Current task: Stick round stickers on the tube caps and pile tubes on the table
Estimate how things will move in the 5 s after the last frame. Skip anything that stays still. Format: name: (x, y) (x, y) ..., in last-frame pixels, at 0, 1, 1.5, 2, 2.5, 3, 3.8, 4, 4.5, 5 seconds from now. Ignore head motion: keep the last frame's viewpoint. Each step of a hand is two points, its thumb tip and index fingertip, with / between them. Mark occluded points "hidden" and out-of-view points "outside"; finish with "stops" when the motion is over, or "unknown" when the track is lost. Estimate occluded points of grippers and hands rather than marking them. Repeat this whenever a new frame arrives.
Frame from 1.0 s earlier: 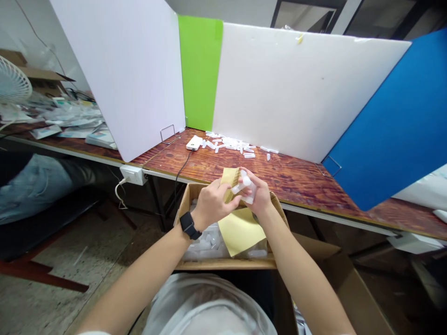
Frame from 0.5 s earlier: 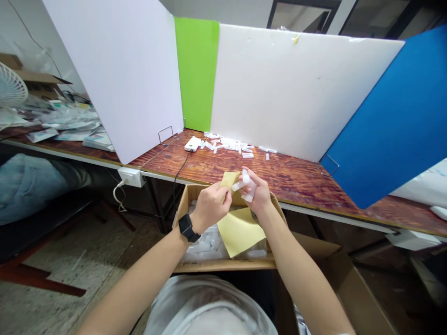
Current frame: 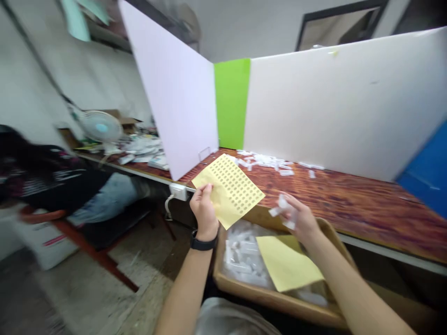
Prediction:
yellow sheet of round stickers: (229, 190) (229, 209) (270, 258) (270, 258) (270, 258) (270, 258) (270, 258) (270, 258) (263, 259) (292, 200)
bunch of white capped tubes: (284, 210) (281, 206) (284, 203) (273, 204) (289, 215) (261, 198) (267, 209) (258, 200) (263, 228) (263, 201)
left hand: (210, 186)/(212, 187) (220, 204)/(218, 186) (286, 219)/(283, 216) (278, 188)/(276, 184) (296, 220)/(295, 220) (267, 189)/(269, 190) (277, 214)/(275, 212) (267, 214)/(264, 209) (259, 243)/(257, 239) (278, 215)/(275, 205)
right hand: (285, 196)/(283, 193) (281, 194)/(281, 191) (290, 192)/(291, 195) (275, 196)/(274, 200) (307, 192)/(302, 190) (267, 208)/(266, 190) (265, 224)/(265, 194) (275, 211)/(277, 210) (272, 243)/(279, 246) (303, 194)/(301, 195)

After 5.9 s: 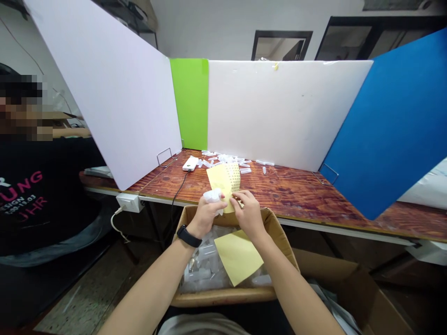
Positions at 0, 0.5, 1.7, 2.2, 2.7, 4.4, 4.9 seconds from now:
yellow sheet of round stickers: (225, 182) (232, 181) (231, 184) (234, 177) (236, 179) (229, 204) (227, 195)
bunch of white capped tubes: (213, 197) (218, 199) (217, 199) (225, 204) (225, 205) (219, 208) (218, 202)
single white capped tube: (264, 169) (264, 169) (264, 169) (264, 169) (264, 169) (264, 169) (330, 183)
left hand: (227, 204)/(224, 197) (233, 208)/(229, 201) (231, 206)/(227, 199) (227, 207)/(231, 204) (226, 207)/(230, 205) (221, 213)/(223, 214) unknown
right hand: (235, 197)/(230, 196) (236, 198)/(236, 198) (238, 197)/(238, 200) (234, 199)/(235, 202) (231, 202)/(235, 201) (280, 180)/(284, 177) (323, 187)/(328, 187)

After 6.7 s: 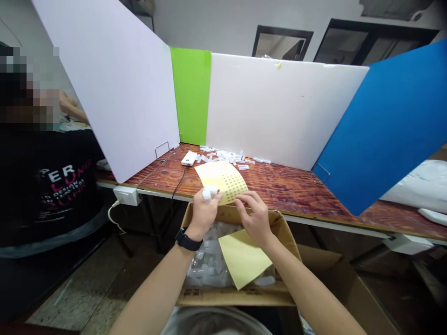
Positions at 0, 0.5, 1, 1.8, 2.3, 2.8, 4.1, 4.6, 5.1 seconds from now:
yellow sheet of round stickers: (223, 181) (222, 183) (225, 182) (230, 180) (228, 181) (224, 181) (237, 180) (230, 179) (227, 179)
bunch of white capped tubes: (210, 194) (218, 198) (218, 198) (220, 199) (222, 199) (223, 200) (231, 206) stops
left hand: (223, 194)/(219, 192) (234, 201)/(230, 197) (235, 204)/(230, 200) (236, 205)/(231, 203) (236, 205)/(230, 205) (236, 205)/(229, 205) (232, 207)/(230, 212) (228, 205)/(227, 209) (229, 204)/(228, 207)
right hand: (238, 203)/(233, 203) (236, 197)/(232, 196) (238, 198)/(235, 197) (241, 198)/(241, 201) (242, 200)/(240, 202) (239, 200)/(237, 201) (242, 203)/(239, 207) stops

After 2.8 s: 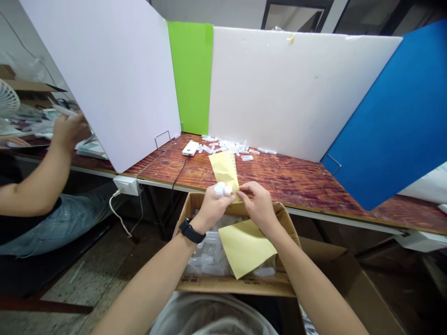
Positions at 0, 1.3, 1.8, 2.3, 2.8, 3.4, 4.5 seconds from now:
yellow sheet of round stickers: (225, 171) (239, 170) (232, 169) (228, 169) (228, 168) (231, 172) (232, 173)
bunch of white capped tubes: (223, 191) (232, 198) (230, 195) (233, 197) (234, 198) (234, 201) (220, 190)
right hand: (241, 192)/(239, 192) (244, 195)/(241, 199) (248, 193)/(243, 197) (245, 194)/(243, 200) (244, 197)/(240, 201) (242, 196)/(239, 196) (243, 195)/(238, 191)

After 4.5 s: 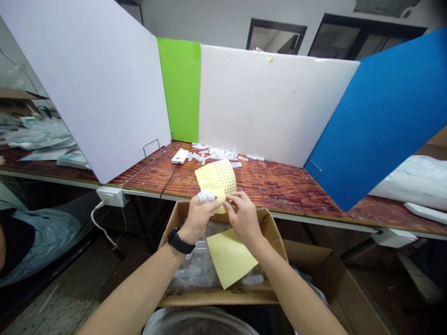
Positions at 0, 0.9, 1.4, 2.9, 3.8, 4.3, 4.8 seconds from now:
yellow sheet of round stickers: (217, 181) (214, 179) (221, 184) (226, 227) (231, 223) (226, 200) (221, 184)
bunch of white capped tubes: (206, 197) (206, 197) (217, 201) (219, 214) (221, 215) (212, 200) (204, 199)
left hand: (224, 200)/(218, 197) (222, 199)/(216, 199) (225, 203)/(220, 206) (216, 225)/(214, 221) (218, 225)/(217, 222) (224, 207)/(223, 205) (222, 201)/(216, 195)
right hand: (228, 201)/(224, 198) (225, 201)/(222, 205) (231, 198)/(230, 201) (226, 211)/(223, 215) (224, 208)/(227, 210) (238, 199)/(234, 198) (230, 203)/(227, 199)

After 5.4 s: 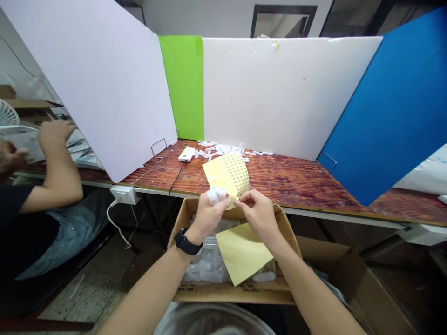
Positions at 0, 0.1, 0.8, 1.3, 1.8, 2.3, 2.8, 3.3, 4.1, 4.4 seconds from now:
yellow sheet of round stickers: (228, 176) (227, 176) (226, 175) (235, 177) (225, 163) (221, 164) (224, 165) (223, 183) (202, 181) (193, 176)
bunch of white capped tubes: (217, 195) (217, 195) (218, 195) (229, 205) (224, 201) (224, 201) (225, 202) (235, 206) (233, 263) (236, 227)
left hand: (233, 200)/(228, 196) (233, 199)/(229, 197) (231, 199)/(226, 198) (232, 206)/(229, 211) (225, 195)/(221, 198) (226, 195)/(221, 197) (225, 196)/(222, 199) (235, 208)/(239, 205) (204, 183)/(207, 181) (198, 181)/(201, 179)
right hand: (237, 201)/(240, 203) (237, 201)/(239, 201) (239, 201)/(240, 204) (239, 208)/(239, 213) (229, 206)/(232, 209) (228, 203)/(231, 207) (228, 204)/(230, 209) (230, 204)/(227, 202) (223, 250)/(223, 258) (218, 215)/(222, 220)

